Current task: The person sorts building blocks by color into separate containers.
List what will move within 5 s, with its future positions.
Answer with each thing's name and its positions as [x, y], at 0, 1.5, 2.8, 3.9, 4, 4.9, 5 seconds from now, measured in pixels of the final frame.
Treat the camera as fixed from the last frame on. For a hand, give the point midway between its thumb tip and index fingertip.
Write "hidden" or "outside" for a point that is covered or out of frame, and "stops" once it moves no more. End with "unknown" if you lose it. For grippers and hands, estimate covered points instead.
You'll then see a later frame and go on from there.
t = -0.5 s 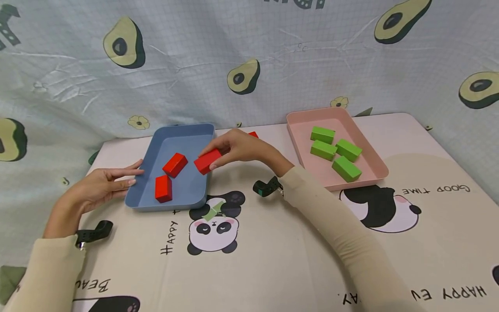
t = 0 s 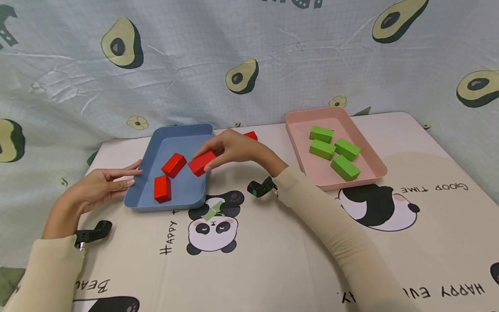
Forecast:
red rectangular block: [201, 163] [192, 164] [181, 170] [179, 169] [181, 169] [177, 167] [177, 167]
right hand: [198, 165] [188, 165] [176, 170] [176, 169] [178, 170] [173, 167] [173, 166]

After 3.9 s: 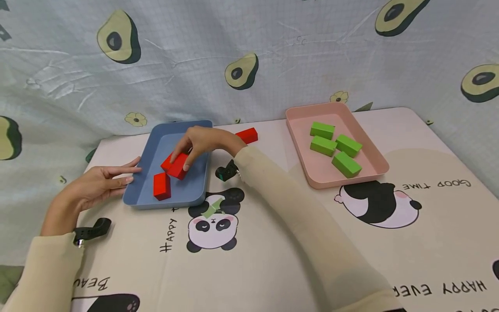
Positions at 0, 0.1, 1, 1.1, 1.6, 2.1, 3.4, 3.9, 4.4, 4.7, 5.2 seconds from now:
right hand: [175, 167] [177, 167] [172, 164] [172, 164] [169, 164] [172, 159] [222, 142] [238, 134] [245, 132] [244, 134] [244, 137]

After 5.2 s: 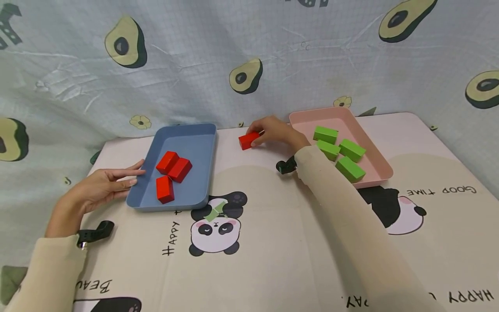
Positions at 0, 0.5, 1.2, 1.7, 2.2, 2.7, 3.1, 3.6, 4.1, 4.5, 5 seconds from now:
red rectangular block: [249, 140] [248, 140] [245, 142] [242, 144] [239, 148] [238, 150] [237, 152] [234, 152] [230, 154] [227, 155] [223, 157]
right hand: [247, 141] [246, 140] [243, 142] [240, 145] [236, 149] [235, 151] [234, 152] [231, 152] [228, 155] [225, 157] [220, 158]

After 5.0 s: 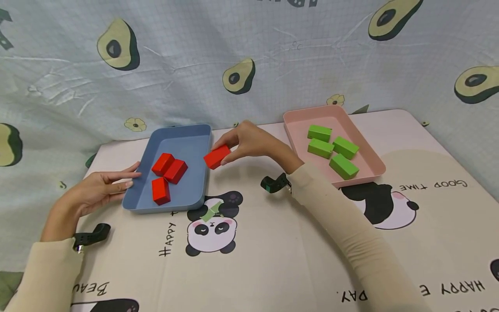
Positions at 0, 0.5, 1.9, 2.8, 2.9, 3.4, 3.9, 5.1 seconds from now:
red rectangular block: [217, 157] [213, 158] [200, 164] [193, 166] [192, 166] [189, 165] [186, 170] [175, 179]
right hand: [214, 158] [210, 160] [198, 164] [190, 167] [189, 167] [186, 167] [183, 169] [171, 179]

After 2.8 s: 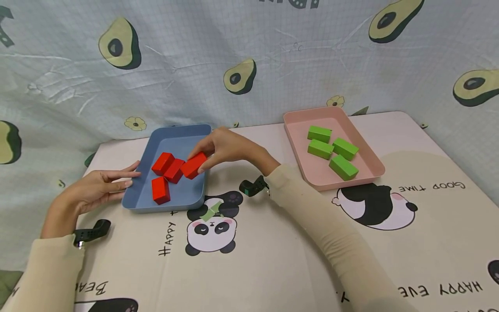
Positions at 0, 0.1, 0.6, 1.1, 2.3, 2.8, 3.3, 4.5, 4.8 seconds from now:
red rectangular block: [193, 166] [192, 165] [190, 165] [186, 169] [176, 178] [175, 180] [174, 179] [175, 184] [176, 187]
right hand: [191, 167] [190, 167] [187, 167] [183, 169] [172, 179] [171, 180] [170, 180] [170, 186] [170, 188]

